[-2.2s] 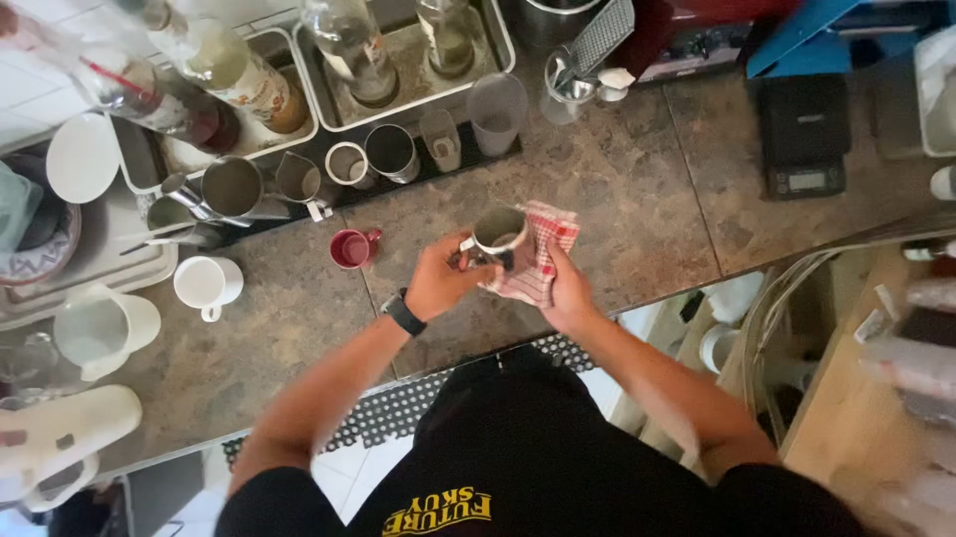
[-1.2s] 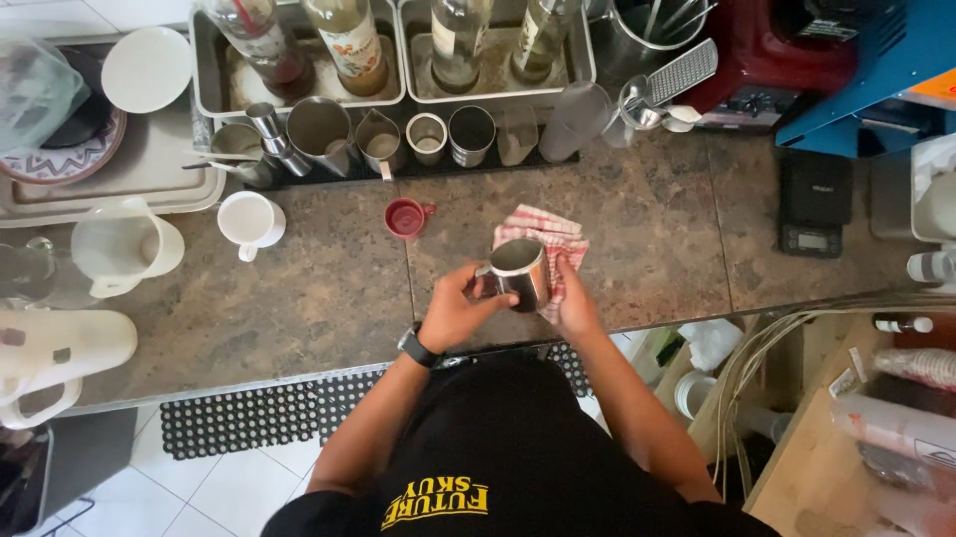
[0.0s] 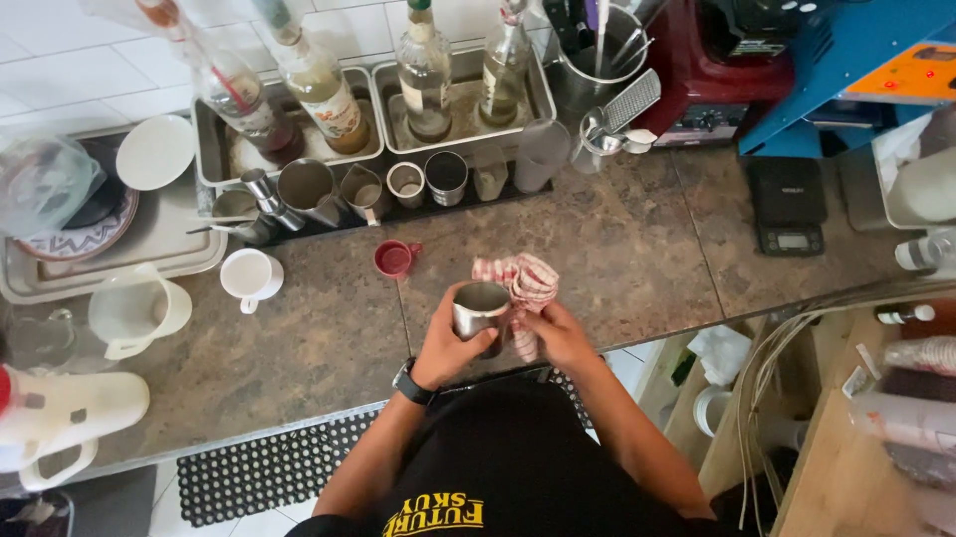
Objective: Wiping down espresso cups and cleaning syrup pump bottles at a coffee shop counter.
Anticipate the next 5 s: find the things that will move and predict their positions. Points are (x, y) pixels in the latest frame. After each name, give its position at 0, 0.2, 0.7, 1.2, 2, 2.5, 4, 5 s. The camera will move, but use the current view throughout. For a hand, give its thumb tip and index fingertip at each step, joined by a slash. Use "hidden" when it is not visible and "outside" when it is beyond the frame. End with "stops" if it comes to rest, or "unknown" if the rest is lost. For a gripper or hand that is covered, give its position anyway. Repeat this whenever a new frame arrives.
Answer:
stainless steel mug: (480, 310) (484, 318) (486, 310) (495, 295) (466, 291) (453, 285) (490, 316) (504, 304)
red and white checkered cloth: (526, 294) (526, 303) (531, 299) (545, 296) (509, 289) (504, 295) (531, 342) (555, 323)
left hand: (500, 332)/(480, 286) (517, 340)/(490, 308) (518, 335)/(479, 286) (524, 312)/(482, 275) (502, 302)/(450, 270) (484, 304)/(438, 265) (488, 321)/(502, 295) (487, 305)/(508, 280)
right hand: (520, 315)/(516, 305) (522, 314)/(521, 325) (519, 318)/(515, 328) (538, 309)/(521, 319) (513, 322)/(499, 298) (509, 314)/(501, 291) (538, 345)/(518, 345) (544, 300)/(535, 304)

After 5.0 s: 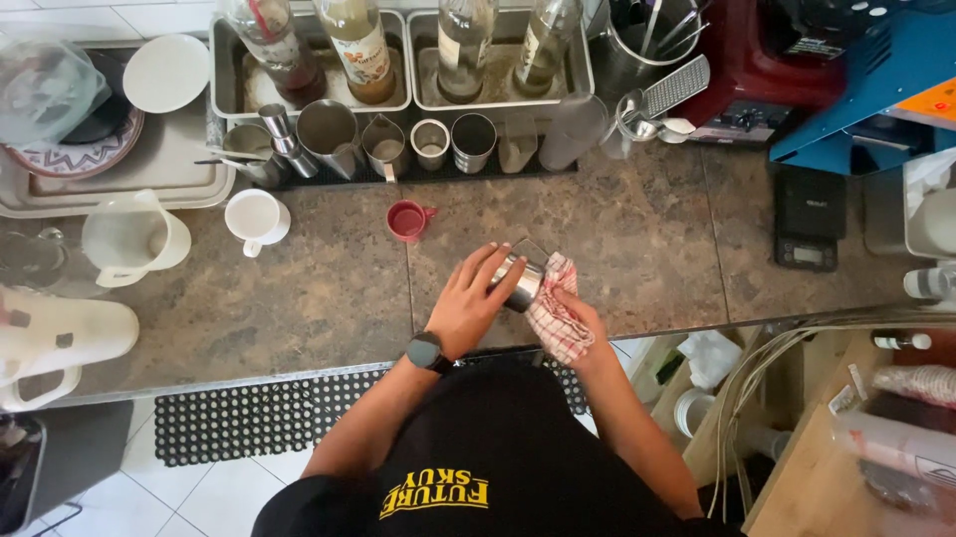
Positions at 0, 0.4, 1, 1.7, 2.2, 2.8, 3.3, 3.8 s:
stainless steel mug: (517, 282) (510, 302) (514, 285) (505, 292) (500, 305) (495, 310) (485, 282) (505, 264)
red and white checkered cloth: (559, 310) (538, 336) (549, 320) (544, 327) (539, 321) (533, 331) (524, 322) (545, 275)
left hand: (498, 281)/(526, 258) (493, 331)/(513, 271) (496, 286)/(527, 266) (489, 289)/(514, 277) (487, 324)/(505, 282) (484, 332)/(502, 278) (484, 318)/(483, 262) (522, 298)/(499, 241)
right hand: (552, 285)/(541, 288) (528, 348)/(527, 338) (532, 351)/(551, 301) (552, 305)/(535, 306) (546, 331)/(541, 301) (531, 341)/(531, 313) (516, 332)/(511, 301) (520, 327)/(520, 306)

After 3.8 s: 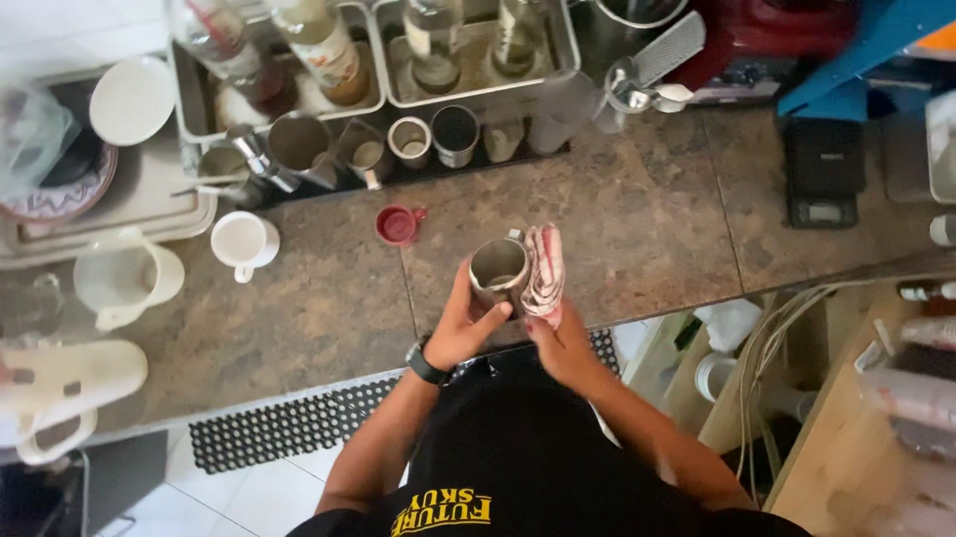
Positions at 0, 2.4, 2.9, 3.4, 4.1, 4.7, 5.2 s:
red and white checkered cloth: (544, 274) (580, 225) (580, 225) (580, 225) (567, 239) (542, 254) (530, 257)

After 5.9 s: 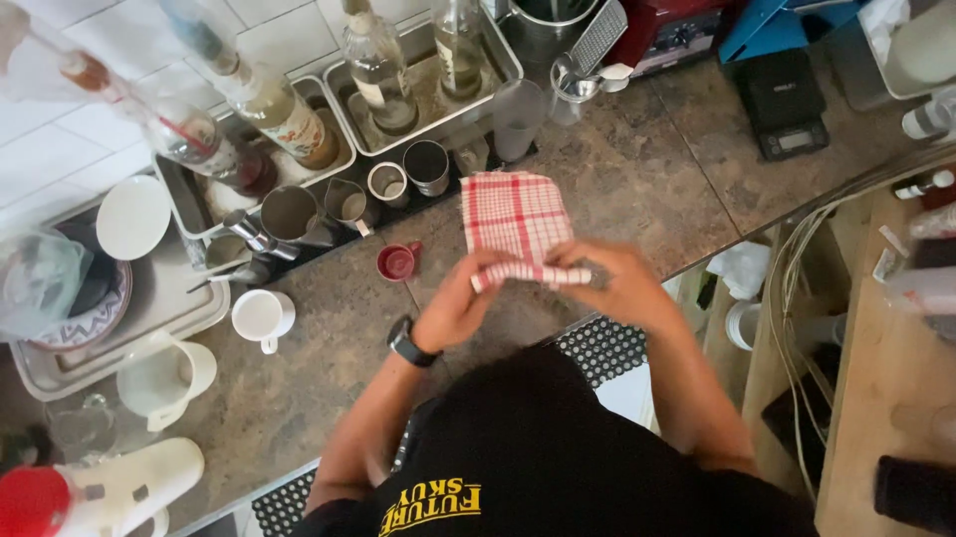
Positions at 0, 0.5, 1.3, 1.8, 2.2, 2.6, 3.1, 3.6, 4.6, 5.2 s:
red and white checkered cloth: (517, 231) (521, 288) (516, 240) (537, 247) (483, 274) (488, 289) (484, 290) (487, 269) (486, 278) (488, 269)
small red espresso cup: (396, 263) (396, 263) (396, 263) (397, 257) (443, 281) (449, 296) (454, 303) (447, 291) (463, 301) (452, 281)
left hand: (494, 279)/(505, 259) (499, 291)/(488, 267) (437, 298)/(430, 298) (417, 274)/(385, 246) (462, 300)/(437, 269) (464, 316)/(441, 291) (470, 324)/(446, 289) (464, 317)/(439, 271) (463, 328)/(456, 306) (458, 299)/(421, 305)
right hand: (558, 287)/(562, 272) (543, 291)/(550, 271) (504, 261)/(507, 224) (571, 215)/(555, 216) (501, 275)/(486, 257) (484, 296)/(491, 300) (478, 298)/(479, 286) (491, 270)/(484, 280) (486, 281)/(490, 282) (487, 272)/(477, 293)

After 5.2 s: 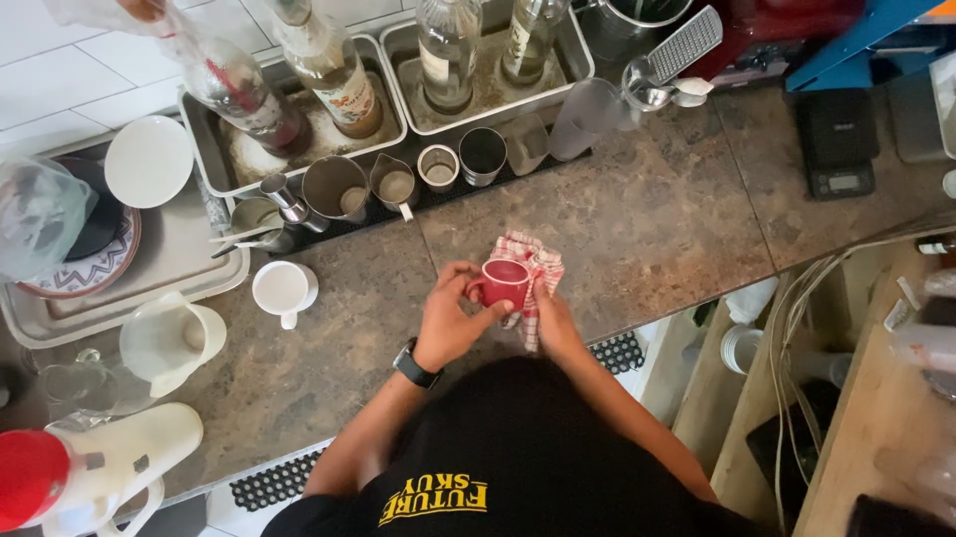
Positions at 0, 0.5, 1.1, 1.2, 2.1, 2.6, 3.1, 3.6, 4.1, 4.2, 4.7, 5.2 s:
red and white checkered cloth: (533, 274) (539, 270) (511, 272) (516, 275) (526, 270) (536, 275) (530, 292) (527, 287) (505, 292) (497, 289) (521, 300) (529, 305)
small red espresso cup: (503, 285) (515, 287) (479, 283) (472, 276) (489, 277) (500, 284) (502, 296) (493, 273) (479, 298) (472, 287) (490, 290) (491, 310)
left hand: (510, 304)/(468, 306) (506, 307)/(478, 301) (495, 301)/(463, 295) (489, 296)/(458, 293) (492, 295)/(460, 297) (499, 304)/(468, 301) (494, 300)/(482, 294) (501, 299)/(476, 294) (489, 319)/(479, 303) (483, 314)/(474, 296) (505, 312)/(484, 273) (503, 337)/(485, 280)
right hand: (534, 277)/(515, 296) (551, 273)/(520, 276) (517, 292)/(509, 269) (520, 289)/(514, 274) (514, 275)/(521, 258) (530, 291)/(526, 279) (535, 296)/(523, 293) (516, 301)/(519, 273) (505, 294)/(501, 273) (499, 302)/(499, 269) (514, 288)/(512, 276) (517, 301)/(517, 283)

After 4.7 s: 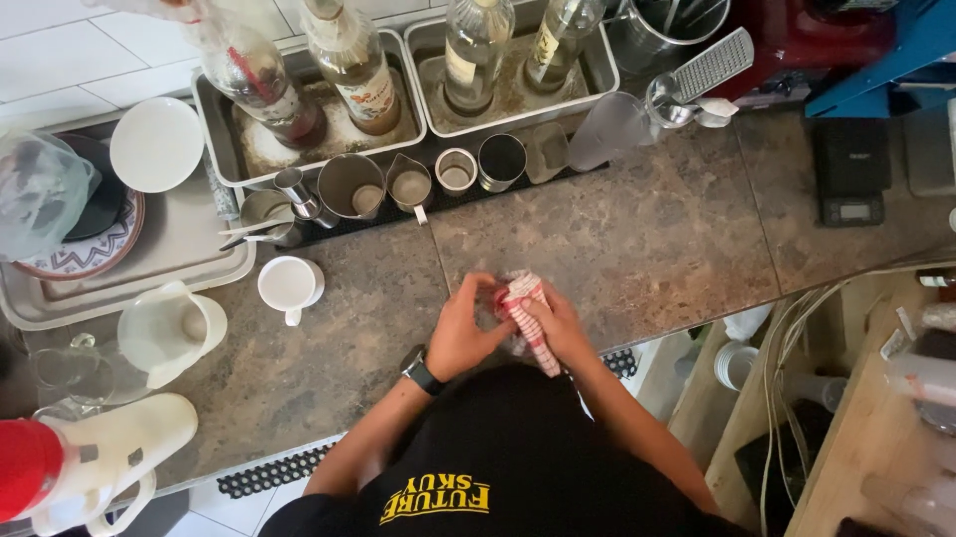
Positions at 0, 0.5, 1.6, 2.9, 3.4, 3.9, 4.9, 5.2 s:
red and white checkered cloth: (527, 313) (535, 319) (560, 327) (584, 369) (573, 355) (575, 349) (572, 337) (556, 345)
small red espresso cup: (500, 303) (500, 323) (517, 314) (508, 357) (510, 356) (504, 352) (509, 356) (508, 315)
left hand: (514, 326)/(495, 285) (511, 351)/(495, 292) (532, 353)/(513, 281) (515, 400)/(513, 329) (516, 387)/(514, 330) (514, 377)/(510, 329) (520, 383)/(513, 329) (522, 340)/(497, 292)
right hand: (522, 301)/(519, 288) (523, 314)/(523, 295) (547, 315)/(545, 309) (571, 390)/(556, 353) (558, 373)/(554, 345) (557, 368)/(555, 337) (565, 351)/(559, 323) (547, 330)/(549, 310)

